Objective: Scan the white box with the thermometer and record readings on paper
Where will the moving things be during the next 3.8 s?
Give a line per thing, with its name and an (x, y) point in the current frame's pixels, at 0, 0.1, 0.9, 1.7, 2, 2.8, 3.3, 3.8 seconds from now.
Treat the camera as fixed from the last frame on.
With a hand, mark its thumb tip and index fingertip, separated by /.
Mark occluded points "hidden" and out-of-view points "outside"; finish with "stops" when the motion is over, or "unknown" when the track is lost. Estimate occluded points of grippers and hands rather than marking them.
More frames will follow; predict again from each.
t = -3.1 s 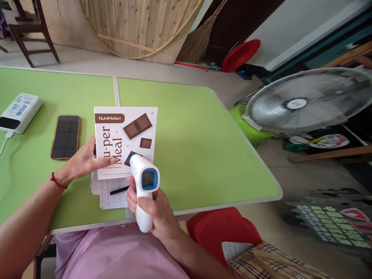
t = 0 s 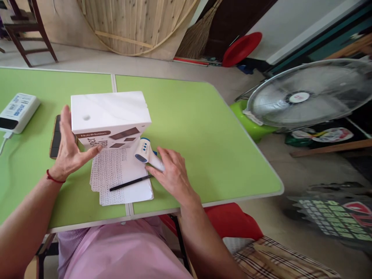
black pen: (130, 183) (130, 183) (200, 192) (152, 173) stops
right hand: (147, 163)/(153, 149) (148, 168)/(149, 159) (157, 175)/(159, 174) (132, 165)/(132, 170) stops

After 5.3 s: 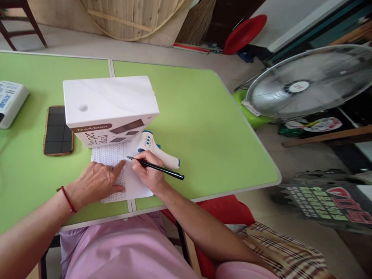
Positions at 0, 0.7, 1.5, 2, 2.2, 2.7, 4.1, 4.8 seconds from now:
white NutriMotion box: (110, 110) (110, 110) (110, 110) (110, 112) (110, 111) (116, 130) (114, 140) (113, 139)
white and blue infrared thermometer: (156, 152) (156, 152) (156, 152) (156, 152) (156, 152) (156, 152) hidden (135, 191)
black pen: (156, 167) (155, 167) (136, 180) (138, 171) (126, 176) stops
left hand: (120, 185)/(122, 162) (120, 186)/(122, 163) (105, 151)/(95, 155) (107, 144)/(97, 133) (105, 143)/(91, 129) (112, 151)/(107, 134) (111, 166)/(113, 148) (111, 166)/(113, 150)
right hand: (135, 159)/(136, 164) (134, 160)/(136, 163) (145, 168)/(133, 163) (139, 172)/(138, 175) stops

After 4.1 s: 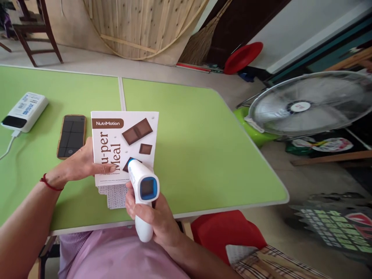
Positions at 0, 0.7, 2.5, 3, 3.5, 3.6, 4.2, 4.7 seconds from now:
white NutriMotion box: (124, 146) (124, 146) hidden (124, 124) stops
white and blue infrared thermometer: hidden (142, 195) (156, 176) (154, 166) (162, 162) stops
black pen: (133, 182) (133, 182) (133, 182) (133, 182) (133, 182) (131, 180) (180, 198) (170, 177)

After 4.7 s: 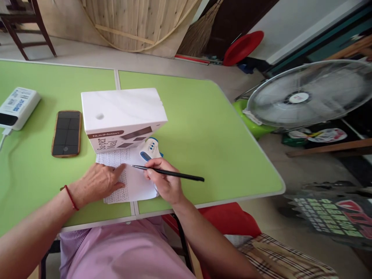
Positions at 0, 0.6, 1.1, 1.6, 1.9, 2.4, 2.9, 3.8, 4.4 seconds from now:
black pen: (169, 173) (159, 172) stops
right hand: (146, 169)/(144, 167) (136, 167)/(139, 167) (136, 165)/(138, 169) (136, 165)/(138, 170) stops

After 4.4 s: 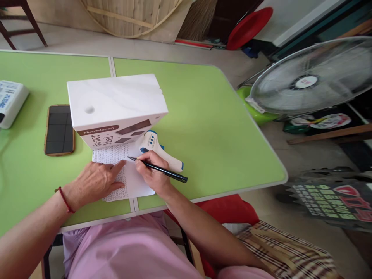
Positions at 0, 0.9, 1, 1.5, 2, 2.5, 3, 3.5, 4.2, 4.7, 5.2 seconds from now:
white NutriMotion box: (116, 110) (116, 110) (116, 110) (116, 110) (114, 113) (103, 115) (117, 142) (118, 144) stops
white and blue infrared thermometer: (160, 152) (160, 152) (160, 152) (160, 152) (160, 152) (160, 152) (157, 149) (190, 179) (145, 205) stops
black pen: (158, 168) (157, 169) (160, 169) (140, 178) (141, 171) stops
left hand: (119, 183)/(122, 163) (119, 182)/(122, 162) (119, 182)/(123, 162) (102, 156)/(87, 160) (107, 142)/(92, 128) (92, 139)/(91, 130) (109, 158)/(107, 139) (109, 162)/(107, 139) (111, 166)/(111, 146) (111, 167)/(109, 151) (110, 168)/(111, 151)
right hand: (137, 160)/(139, 163) (138, 160)/(138, 163) (139, 160)/(139, 162) (148, 168)/(133, 161) (143, 172)/(139, 173) (141, 172)/(136, 171) (152, 162)/(151, 155) (163, 188)/(151, 167) (130, 217)/(134, 212) (129, 216)/(133, 212) (127, 216)/(132, 211)

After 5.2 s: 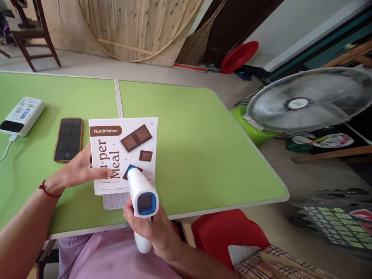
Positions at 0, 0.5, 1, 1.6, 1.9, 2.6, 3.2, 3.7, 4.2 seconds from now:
white NutriMotion box: (123, 155) (120, 143) (103, 118) (119, 123) stops
white and blue infrared thermometer: (142, 206) (142, 196) (153, 175) (151, 156) (151, 156) (156, 156) stops
black pen: (142, 179) (142, 179) (142, 179) (142, 179) (157, 183) (188, 190) (159, 168) (157, 175) (157, 175)
left hand: (114, 175)/(115, 159) (110, 167)/(105, 146) (106, 149)/(94, 130) (97, 156)/(89, 137) unknown
right hand: (128, 220)/(132, 218) (124, 216)/(131, 205) (146, 180)/(144, 175) (150, 166)/(149, 152) (152, 165)/(152, 151) (162, 174)/(156, 173) (137, 167)/(139, 166) (138, 168)/(138, 171) (137, 167)/(138, 172)

